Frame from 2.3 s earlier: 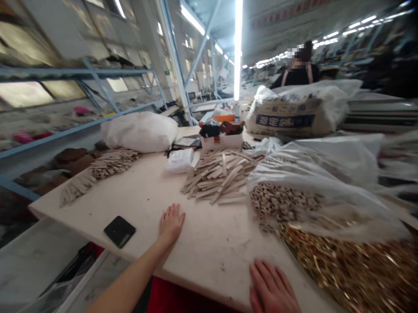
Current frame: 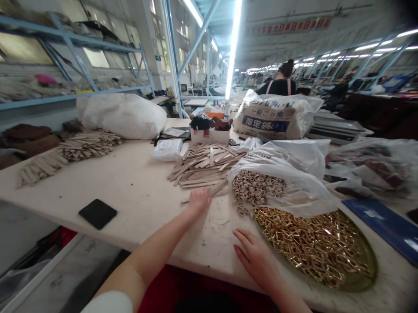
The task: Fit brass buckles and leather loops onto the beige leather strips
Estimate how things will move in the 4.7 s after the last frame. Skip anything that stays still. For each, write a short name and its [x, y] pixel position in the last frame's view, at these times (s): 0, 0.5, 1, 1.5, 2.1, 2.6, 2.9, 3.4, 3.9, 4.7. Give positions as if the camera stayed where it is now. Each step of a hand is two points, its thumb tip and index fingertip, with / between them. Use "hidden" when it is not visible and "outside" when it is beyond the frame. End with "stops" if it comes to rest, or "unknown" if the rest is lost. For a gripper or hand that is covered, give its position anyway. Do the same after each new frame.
beige leather strip: [214, 189] [213, 198] [220, 262] [226, 271] [217, 233] [212, 264] [210, 255] [220, 248] [228, 249] [222, 236]
small beige leather loop: hidden hidden hidden hidden hidden hidden [242, 211] [237, 234] [232, 247] hidden
left hand: [212, 199]/[209, 193] [203, 209]/[206, 211] [234, 253]/[240, 251] [233, 260]/[241, 254] [219, 234]/[217, 231] [219, 247]/[226, 248] [222, 240]/[226, 241] [226, 247]/[228, 255] [231, 249]/[230, 258] [236, 233]/[234, 235]
right hand: [239, 247]/[234, 233] [242, 232]/[241, 223] [242, 233]/[236, 235] [240, 232]/[239, 235] [239, 246]/[239, 253] [239, 246]/[240, 253] [244, 215]/[242, 216] [237, 237]/[235, 232] [232, 251]/[232, 249] [253, 225]/[254, 231]

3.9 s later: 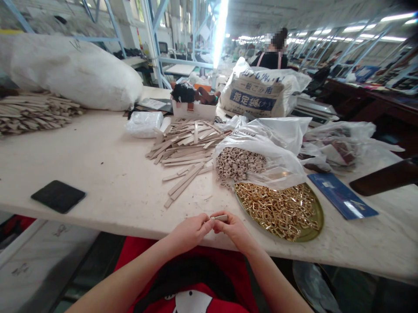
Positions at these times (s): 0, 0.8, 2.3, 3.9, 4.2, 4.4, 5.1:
black smartphone: [59, 197] [59, 197] [57, 204] [53, 196] [53, 197] [56, 187] [56, 187]
beige leather strip: [209, 222] [203, 210] [34, 199] [65, 213] [63, 214] [64, 215] [160, 220]
brass buckle: hidden [232, 199] hidden hidden hidden hidden [210, 208]
left hand: [212, 221]/[211, 228] [217, 207]/[215, 209] [48, 194]/[34, 202] [88, 202]/[73, 193] [89, 201]/[71, 192] [91, 201]/[68, 194] [170, 204]/[175, 207]
right hand: [213, 223]/[212, 221] [234, 199]/[234, 204] unknown

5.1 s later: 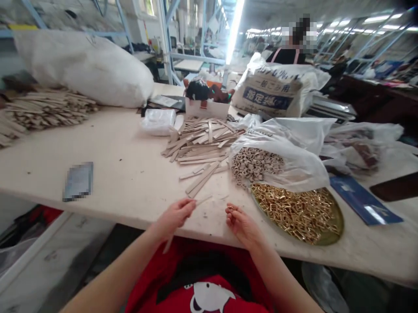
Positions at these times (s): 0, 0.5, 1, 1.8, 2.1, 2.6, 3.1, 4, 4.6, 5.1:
beige leather strip: [183, 217] [210, 234] [217, 236] [212, 244] [211, 249] [216, 250] [217, 251] [220, 238] [220, 236] [230, 222]
brass buckle: [230, 207] [237, 211] [238, 218] [236, 219] [230, 225] [231, 229] [234, 232] [228, 225] [229, 225] [228, 220]
left hand: [193, 202]/[195, 205] [224, 215]/[225, 220] [228, 227]/[230, 234] [230, 228]/[231, 235] [232, 226]/[232, 234] [233, 232]/[232, 237] [232, 236]/[231, 240] [234, 227]/[226, 233] [236, 227]/[226, 229] [236, 223]/[224, 228]
right hand: [229, 210]/[229, 204] [238, 213]/[231, 211] [242, 219]/[234, 210] [241, 217]/[232, 211] [236, 222]/[229, 216] [235, 227]/[229, 221] [240, 223]/[234, 217] [233, 225]/[233, 229] [235, 219]/[234, 229] [234, 222]/[235, 226]

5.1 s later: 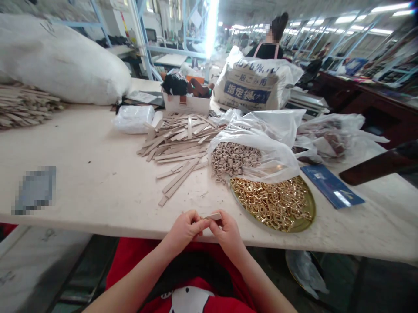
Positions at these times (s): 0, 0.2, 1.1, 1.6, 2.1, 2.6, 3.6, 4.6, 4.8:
beige leather strip: [204, 220] [206, 218] [188, 220] [186, 215] [185, 213] [183, 215] [189, 219] [191, 225] [193, 226]
brass buckle: [202, 218] [204, 215] [197, 202] [194, 201] hidden hidden [197, 211] [207, 217] [213, 214]
small beige leather loop: hidden hidden [216, 185] [212, 188] [205, 196] [205, 202] [203, 208] [207, 219] [203, 219]
left hand: [209, 221]/[199, 227] [214, 220]/[208, 217] [202, 205]/[199, 211] [199, 202]/[196, 208] [195, 199]/[194, 204] [194, 202]/[194, 208] [203, 213]/[202, 218] [200, 223]/[198, 222] [203, 226]/[201, 222]
right hand: [208, 220]/[210, 223] [212, 221]/[212, 227] [220, 189]/[218, 189] [213, 190]/[211, 188] [208, 194]/[206, 190] [206, 198]/[206, 194] [206, 207]/[206, 205] [207, 213]/[207, 219] [205, 212]/[210, 213]

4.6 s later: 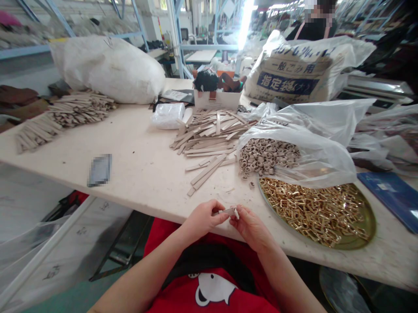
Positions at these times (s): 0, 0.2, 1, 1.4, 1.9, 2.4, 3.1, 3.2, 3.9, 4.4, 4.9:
beige leather strip: [219, 216] [221, 217] [216, 225] [215, 233] [218, 225] [216, 204] [214, 194] stops
beige leather strip: [210, 171] [210, 171] [210, 171] [210, 171] [210, 171] [210, 171] [210, 171] [210, 171] [223, 201] [221, 204] [218, 210]
brass buckle: [235, 211] [242, 209] [241, 217] [241, 222] hidden hidden hidden hidden [239, 197] hidden hidden
small beige leather loop: [235, 213] [231, 212] [229, 219] [230, 226] [232, 219] [233, 200] hidden hidden hidden hidden hidden
small beige leather loop: hidden hidden hidden hidden hidden hidden hidden hidden [250, 179] [242, 188] [237, 203]
left hand: [228, 215]/[225, 214] [232, 219]/[229, 215] [230, 220]/[227, 222] [232, 225]/[230, 229] [237, 222]/[231, 230] [229, 199]/[225, 203] [239, 215]/[237, 208] [245, 220]/[248, 209] [228, 202]/[233, 198] [229, 201]/[230, 203] [224, 209]/[224, 217]
right hand: [235, 207]/[234, 213] [233, 205]/[238, 208] [231, 215]/[233, 217] [233, 222]/[233, 224] [234, 216]/[232, 216] [236, 198]/[232, 195] [230, 206]/[229, 189] [230, 210]/[223, 197] [251, 184]/[251, 184] [246, 188]/[245, 189] [239, 202]/[237, 199]

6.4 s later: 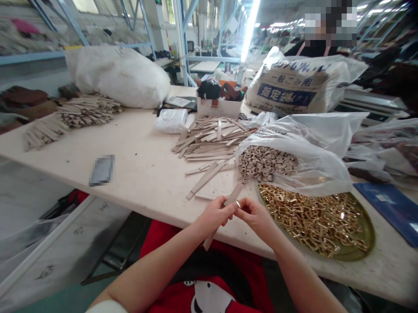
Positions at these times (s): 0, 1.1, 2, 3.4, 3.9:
brass buckle: [238, 204] [230, 209] [227, 214] [223, 213] [226, 209]
left hand: [237, 204]/[232, 208] [226, 210]/[227, 213] [220, 220]/[217, 227] [228, 218]/[223, 224] [234, 214]/[227, 214]
right hand: [233, 208]/[238, 212] [238, 210]/[238, 202] [237, 203]/[235, 201] [230, 217]/[229, 216] [234, 219]/[232, 219]

